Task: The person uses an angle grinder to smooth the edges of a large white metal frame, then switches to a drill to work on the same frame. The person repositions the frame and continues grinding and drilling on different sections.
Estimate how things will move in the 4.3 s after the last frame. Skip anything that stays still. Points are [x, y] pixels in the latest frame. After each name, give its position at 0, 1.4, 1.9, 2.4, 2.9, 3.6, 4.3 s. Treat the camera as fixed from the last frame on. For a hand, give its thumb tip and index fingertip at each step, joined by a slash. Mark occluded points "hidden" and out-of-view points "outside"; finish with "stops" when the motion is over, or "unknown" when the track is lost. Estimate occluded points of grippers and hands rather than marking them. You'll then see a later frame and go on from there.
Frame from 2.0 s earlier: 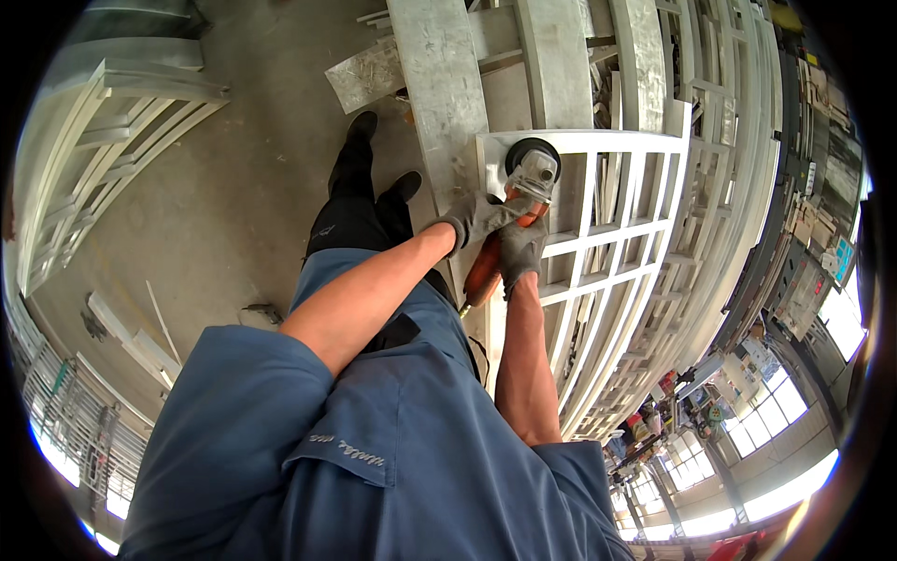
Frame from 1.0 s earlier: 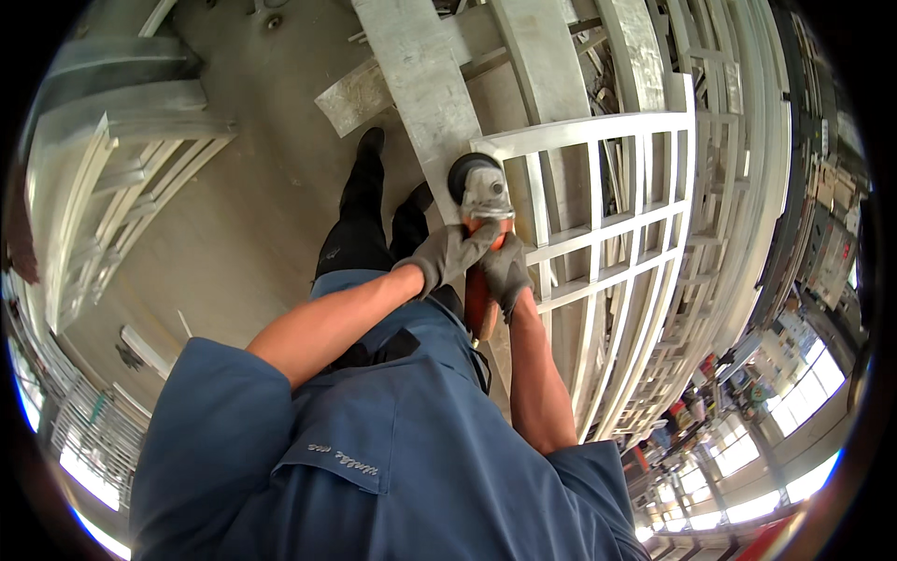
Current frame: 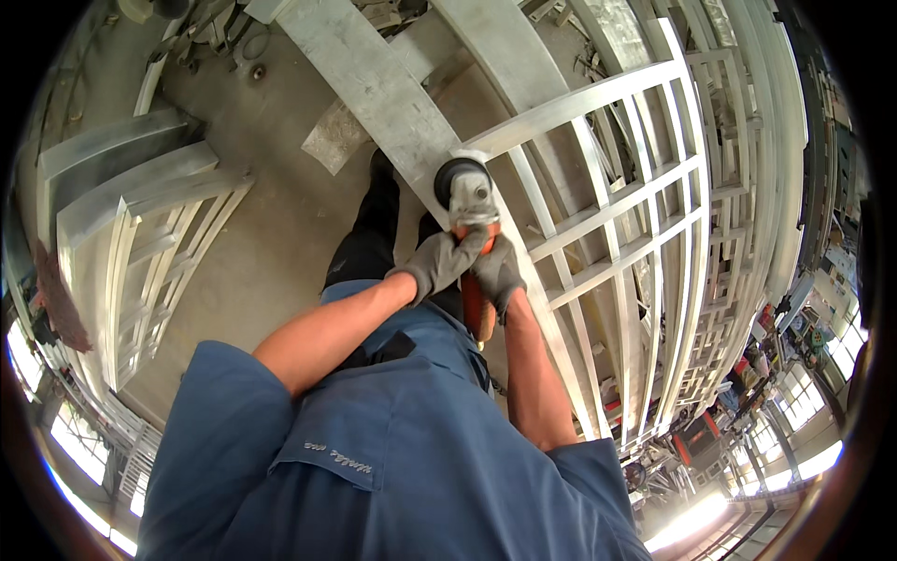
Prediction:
orange angle grinder: [475, 233] [507, 380] [418, 413] [365, 427] [328, 419] [312, 415] [335, 402]
large white metal frame: [619, 295] [645, 352] [626, 374] [602, 385] [566, 407] [547, 427] [549, 539]
left hand: [481, 230]/[472, 240] [452, 165]/[480, 154] [401, 232]/[424, 213] [403, 228]/[430, 215] [366, 281]/[383, 267] [359, 361]/[377, 348] outside/[565, 535]
right hand: [463, 241]/[469, 233] [503, 376]/[505, 367] [413, 404]/[416, 401] [365, 421]/[368, 417] [326, 413]/[332, 414] [312, 409]/[317, 410] [335, 397]/[338, 393]

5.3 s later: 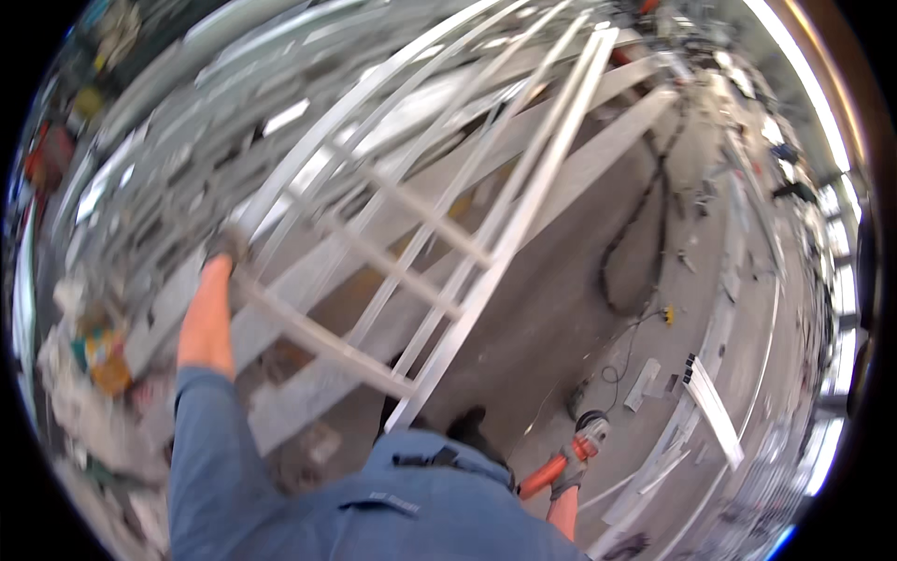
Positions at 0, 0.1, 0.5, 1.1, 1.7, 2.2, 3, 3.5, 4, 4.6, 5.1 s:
orange angle grinder: [579, 450] [591, 461] [590, 426] [593, 417] [629, 409] [665, 375] [703, 312] [704, 294] [713, 278] [703, 265] [667, 198]
large white metal frame: [442, 161] [433, 178] [450, 177] [450, 177] [482, 142] [501, 132] [507, 106] [521, 107] [549, 149] [511, 187] [470, 189]
left hand: [246, 243]/[236, 236] [271, 254]/[258, 242] [230, 238]/[222, 237] [321, 356]/[309, 346] [394, 244]/[376, 239] [511, 132]/[492, 130] [524, 109]/[505, 98] [541, 111]/[528, 109] [573, 163]/[560, 157] [561, 243]/[544, 244] [538, 353]/[521, 366]
right hand: [565, 450]/[576, 443] [577, 461]/[588, 454] [575, 431]/[584, 416] [582, 421]/[589, 409] [624, 405]/[623, 401] [654, 387]/[653, 388] [690, 285]/[689, 292] [697, 286]/[696, 293] [708, 274]/[708, 277] [690, 238]/[686, 240] [663, 199]/[656, 197]

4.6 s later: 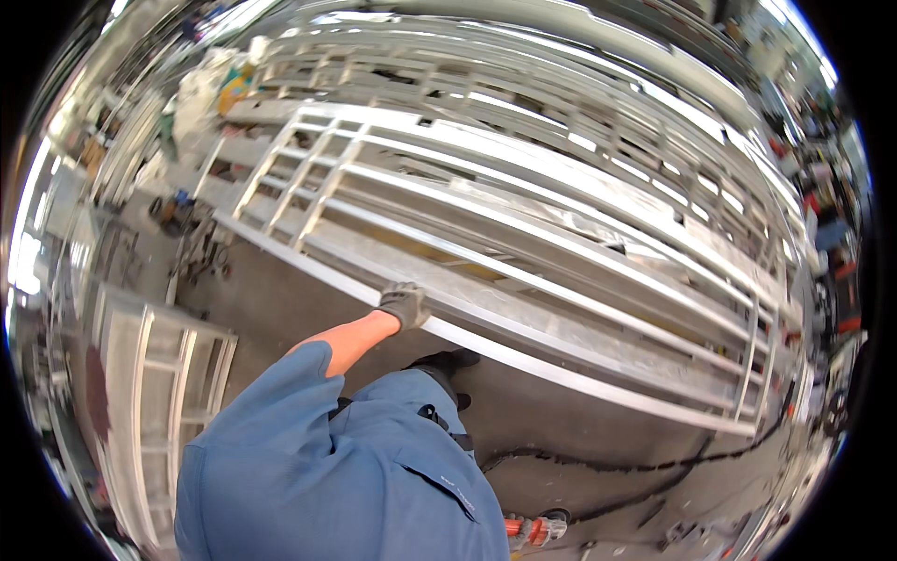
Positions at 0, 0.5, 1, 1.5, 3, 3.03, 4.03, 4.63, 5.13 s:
orange angle grinder: [534, 530] [565, 418] [357, 260] [295, 167] [306, 116] stops
large white metal frame: [469, 245] [436, 208] stops
left hand: [427, 312]/[419, 298] [314, 334]/[307, 330] [236, 319]/[235, 318] [211, 253]/[211, 255] [290, 118]/[299, 125] [291, 119]/[300, 126] stops
right hand: [560, 496]/[562, 495] [554, 409]/[561, 405] [342, 263]/[360, 254] [282, 173]/[293, 176] [304, 120]/[312, 124] stops

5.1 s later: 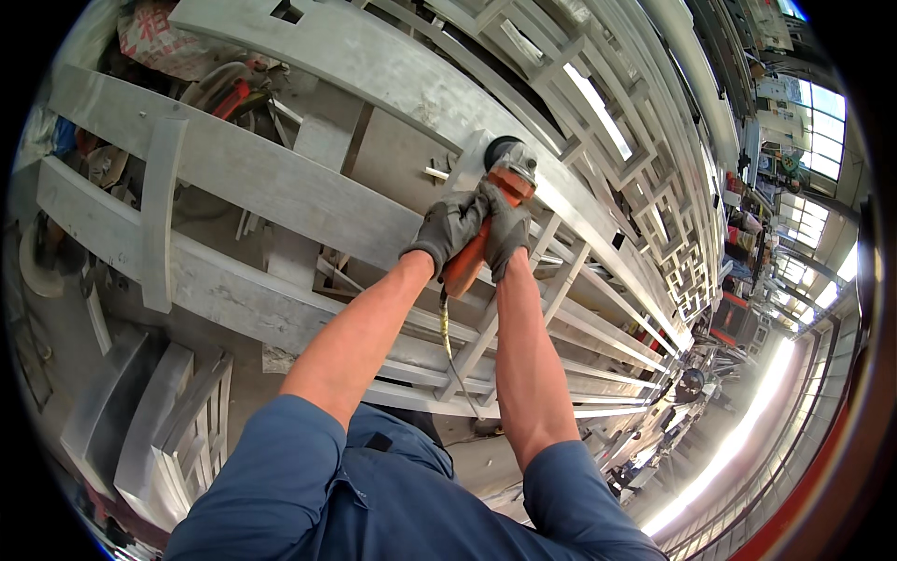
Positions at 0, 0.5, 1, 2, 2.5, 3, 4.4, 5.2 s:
orange angle grinder: [505, 189] [506, 191] [502, 176] [506, 180] [509, 202] [504, 187] [503, 217] [518, 492]
left hand: [486, 199]/[482, 202] [487, 197]/[485, 200] [485, 189]/[481, 193] [484, 194]/[483, 196] [488, 201]/[484, 203] [487, 196]/[484, 198] [477, 214]/[476, 202] [397, 231]/[391, 214]
right hand: [487, 187]/[491, 184] [491, 181]/[494, 178] [487, 173]/[490, 172] [489, 176]/[492, 173] [496, 188]/[497, 188] [488, 183]/[490, 179] [488, 208]/[495, 209] [524, 488]/[521, 486]

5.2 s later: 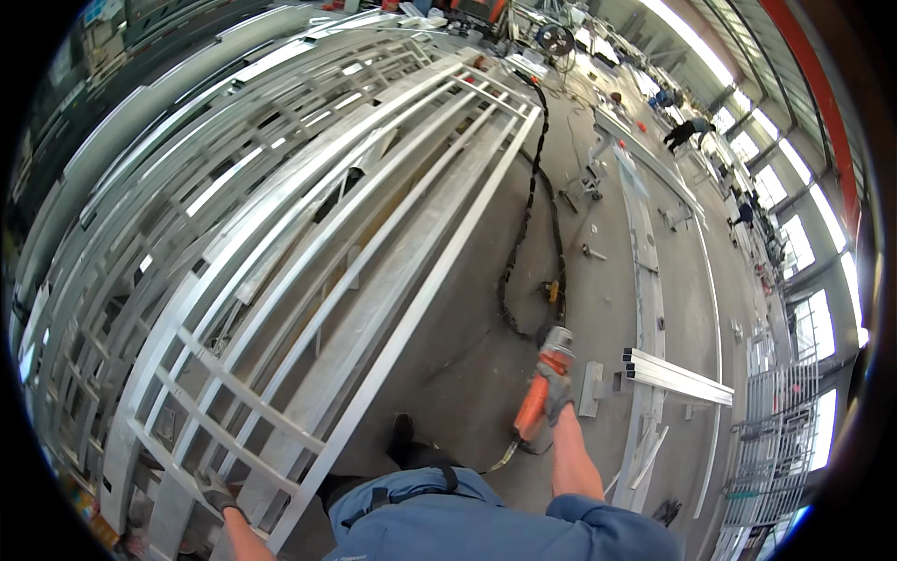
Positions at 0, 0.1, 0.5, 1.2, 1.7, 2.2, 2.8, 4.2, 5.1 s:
orange angle grinder: [548, 372] [587, 368] [641, 350] [628, 242] [594, 149] [554, 121] [543, 123] stops
left hand: [199, 469]/[200, 464] [224, 449]/[213, 448] [309, 288]/[292, 280] [510, 147]/[496, 145] [544, 127]/[535, 131] [549, 112]/[543, 125] [540, 118]/[534, 132] [541, 112]/[539, 124] [541, 113]/[539, 125]
right hand: [539, 366]/[544, 362] [577, 363]/[579, 361] [640, 344]/[638, 346] [626, 237]/[623, 243] [590, 145]/[589, 149] [549, 118]/[550, 123] [541, 121]/[542, 126] stops

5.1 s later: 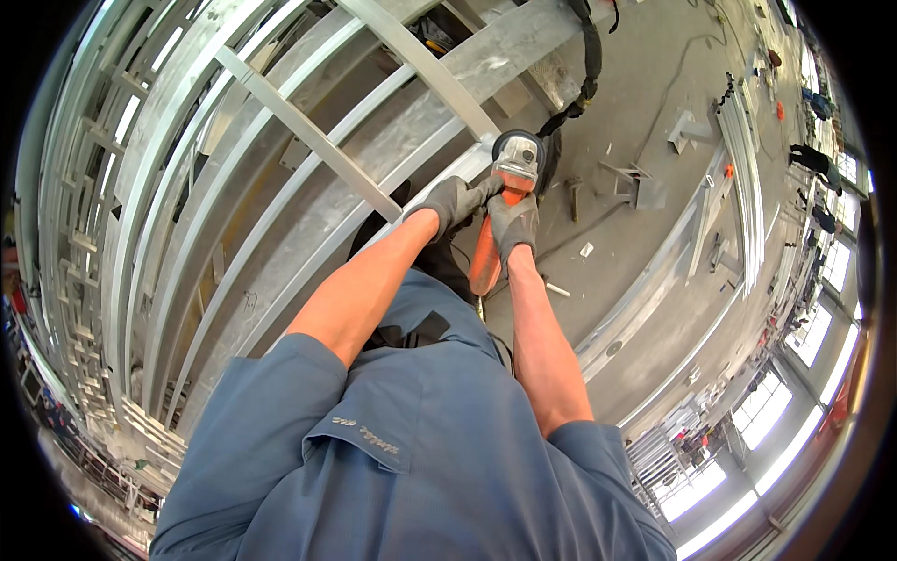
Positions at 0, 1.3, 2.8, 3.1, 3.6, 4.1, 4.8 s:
orange angle grinder: [512, 189] [482, 199] stops
left hand: [501, 183]/[470, 216] [480, 192]/[450, 223] [481, 187]/[443, 220] [479, 190]/[441, 219] [489, 186]/[446, 219] [482, 187]/[441, 218] [482, 185]/[442, 215]
right hand: [494, 197]/[511, 189] [471, 204]/[473, 198] [472, 203]/[467, 198] stops

